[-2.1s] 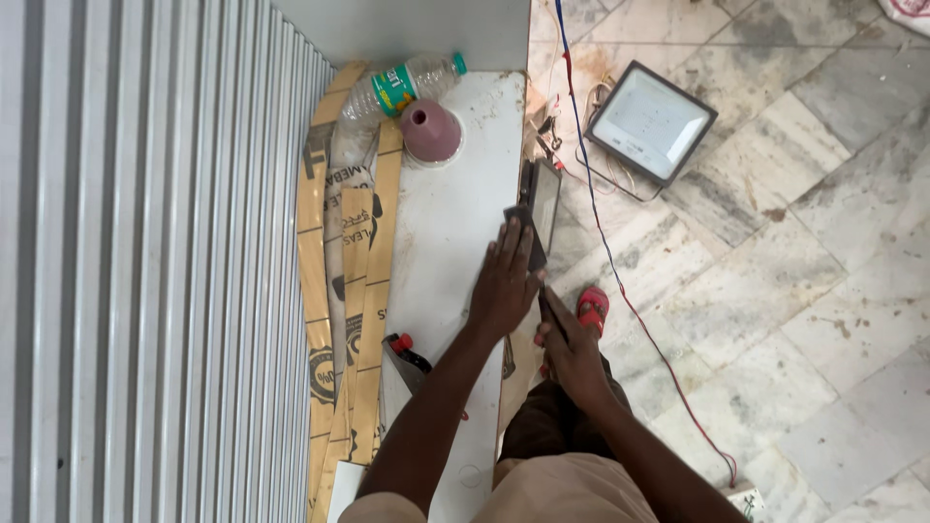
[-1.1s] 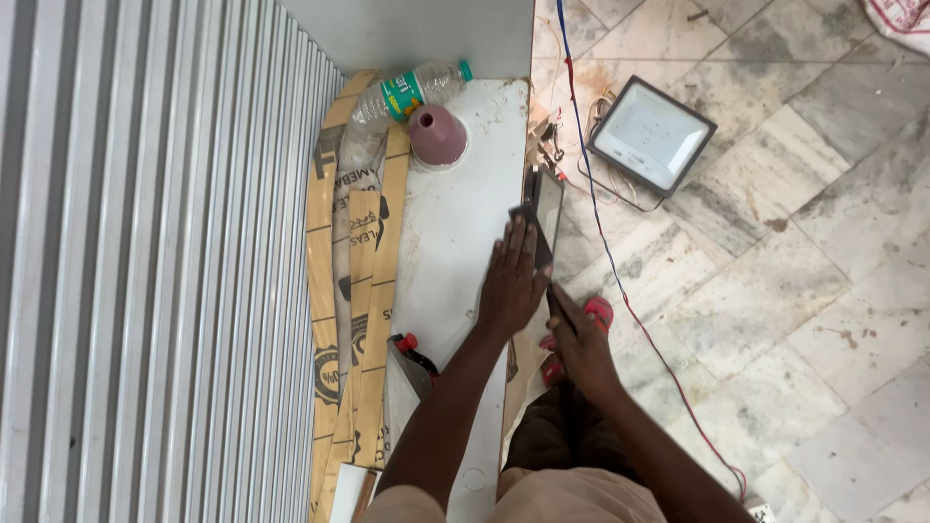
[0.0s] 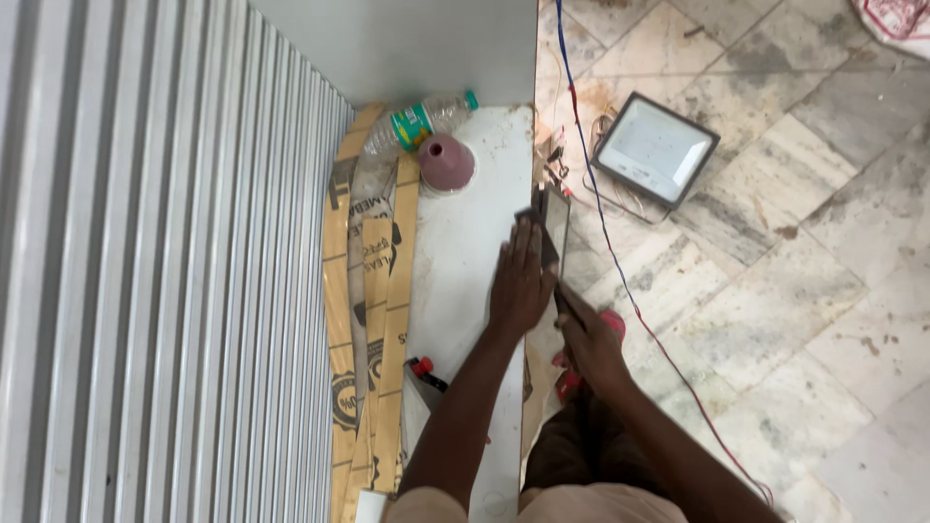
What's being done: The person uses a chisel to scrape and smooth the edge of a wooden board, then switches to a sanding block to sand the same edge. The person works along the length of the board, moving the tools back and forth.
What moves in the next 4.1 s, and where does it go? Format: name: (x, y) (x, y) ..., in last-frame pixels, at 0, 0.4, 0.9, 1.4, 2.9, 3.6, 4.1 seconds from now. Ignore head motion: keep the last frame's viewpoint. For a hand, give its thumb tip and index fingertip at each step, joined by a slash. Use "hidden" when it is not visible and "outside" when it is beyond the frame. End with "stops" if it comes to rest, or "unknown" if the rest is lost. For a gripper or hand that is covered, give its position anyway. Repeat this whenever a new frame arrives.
dark flat chisel with black handle: (554, 275) (555, 286) (555, 266) (558, 263) (558, 230) (557, 235) (563, 244)
left hand: (550, 276)/(533, 234) (556, 274)/(537, 233) (553, 268)/(535, 230) (556, 259)/(536, 222) (555, 224)/(537, 188) stops
right hand: (563, 329)/(563, 297) (564, 323)/(564, 290) (565, 321)/(565, 290) (565, 311)/(564, 287) (565, 275)/(566, 246) (564, 274)/(566, 244) (572, 281)/(571, 252)

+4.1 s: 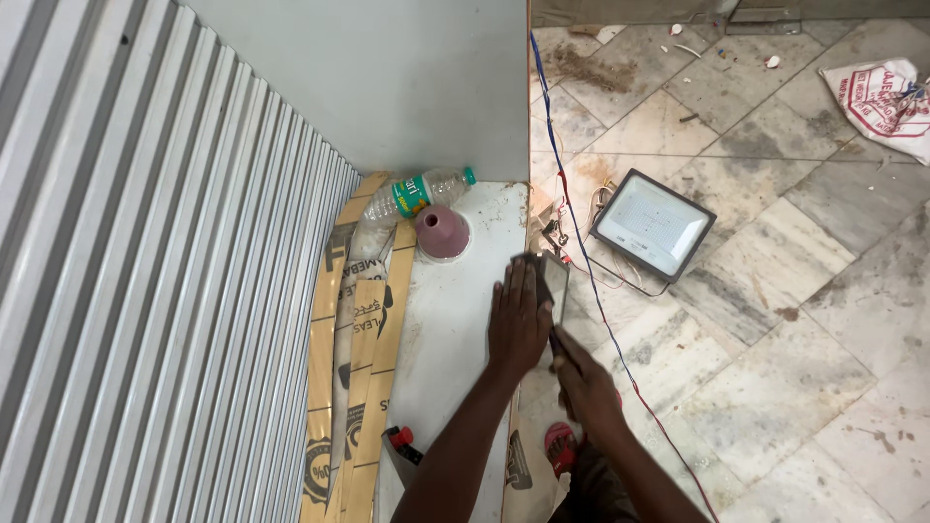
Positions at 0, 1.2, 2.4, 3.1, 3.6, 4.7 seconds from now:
dark flat chisel with black handle: (551, 320) (558, 287) (560, 266) (556, 259) (561, 268) (559, 261)
left hand: (545, 303)/(528, 266) (553, 270)/(533, 234) (555, 257)/(534, 223) (552, 249)/(532, 217) (551, 245)/(528, 212) (554, 240)/(532, 207)
right hand: (559, 359)/(559, 328) (567, 321)/(566, 292) (571, 306)/(568, 277) (573, 304)/(569, 276) (569, 299)/(565, 271) (567, 294)/(566, 268)

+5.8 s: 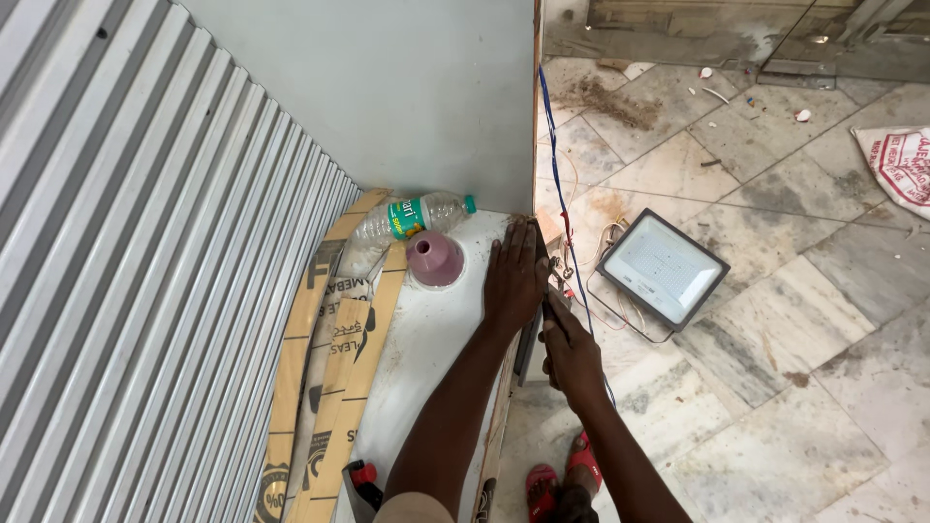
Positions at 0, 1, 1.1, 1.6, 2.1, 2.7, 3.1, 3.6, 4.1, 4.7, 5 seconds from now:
dark flat chisel with black handle: (545, 286) (546, 288) (546, 288) (574, 314) (616, 376) (544, 328) (540, 331) (544, 333) (545, 309) stops
left hand: (544, 271)/(531, 237) (544, 265)/(530, 229) (542, 261)/(530, 226) (539, 242)/(517, 218) (557, 270)/(554, 267) (545, 322)/(538, 284) (540, 322)/(533, 286) (543, 316)/(535, 279) (544, 306)/(536, 272) stops
right hand: (551, 334)/(554, 308) (549, 325)/(553, 297) (548, 325)/(552, 295) (578, 369)/(586, 335) (622, 439)/(631, 408) (550, 372)/(550, 337) (544, 370)/(546, 335) (550, 368)/(549, 333) (549, 355)/(551, 323) stops

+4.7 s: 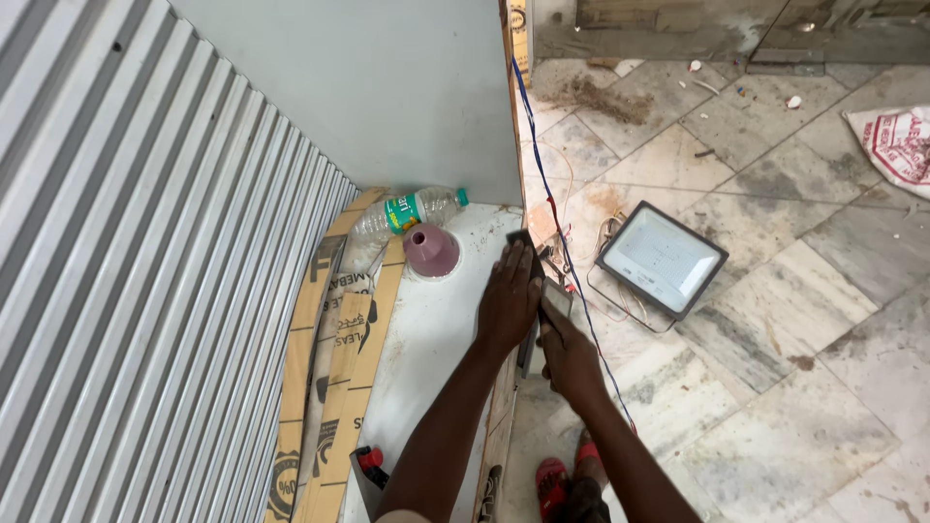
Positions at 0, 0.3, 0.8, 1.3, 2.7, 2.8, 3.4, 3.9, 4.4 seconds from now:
dark flat chisel with black handle: (539, 293) (537, 295) (538, 278) (539, 275) (535, 276) (533, 266) (530, 267) (533, 294) (534, 285)
left hand: (535, 290)/(526, 256) (534, 291)/(525, 258) (536, 274)/(527, 243) (535, 265)/(527, 234) (530, 255)/(523, 225) (530, 257)/(523, 227) (526, 255)/(521, 226) (528, 275)/(518, 245) (528, 263)/(520, 236)
right hand: (544, 337)/(544, 309) (542, 339)/(543, 308) (543, 318)/(544, 293) (543, 312)/(544, 283) (535, 304)/(536, 278) (534, 304)/(538, 277) (527, 305)/(532, 278) (536, 332)/(541, 302) (532, 315)/(536, 287)

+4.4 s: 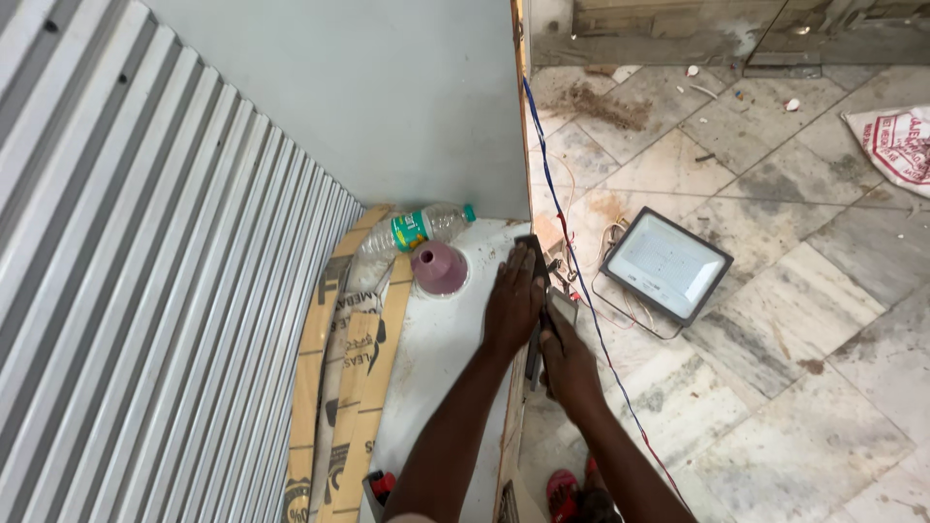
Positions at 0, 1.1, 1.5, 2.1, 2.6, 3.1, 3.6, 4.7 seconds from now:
dark flat chisel with black handle: (545, 299) (543, 286) (541, 283) (538, 299) (535, 324) (539, 348) stops
left hand: (538, 276)/(529, 249) (538, 268)/(530, 240) (534, 267)/(528, 240) (534, 280)/(526, 251) (533, 307)/(524, 276) (535, 321)/(526, 287) (535, 337)/(528, 305) (532, 337)/(525, 305)
right hand: (545, 331)/(547, 301) (542, 319)/(549, 293) (538, 318)/(544, 292) (537, 338)/(543, 313) (535, 367)/(543, 338) (538, 387)/(545, 353) (544, 405)/(552, 373) (542, 400)/(548, 368)

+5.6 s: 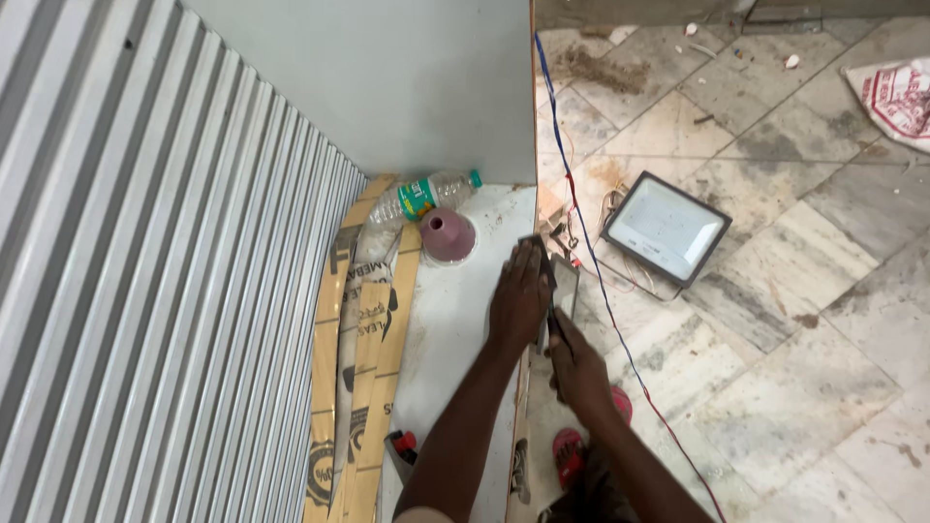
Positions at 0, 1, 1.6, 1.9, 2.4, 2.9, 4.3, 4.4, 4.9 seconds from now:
dark flat chisel with black handle: (551, 299) (550, 300) (552, 311) (552, 309) (551, 313) (551, 277) (553, 262) (551, 274) (553, 257)
left hand: (543, 282)/(536, 253) (544, 284)/(538, 255) (544, 284)/(538, 255) (546, 283)/(539, 253) (543, 279)/(536, 249) (544, 260)/(538, 232) (546, 241)/(538, 215) (546, 241)/(538, 213) (546, 224)/(538, 197)
right hand: (552, 341)/(558, 312) (553, 347)/(558, 317) (553, 351)/(558, 323) (553, 347)/(557, 317) (552, 343)/(556, 314) (552, 319)/(559, 292) (556, 299)/(560, 273) (555, 299)/(559, 274) (556, 283)/(555, 256)

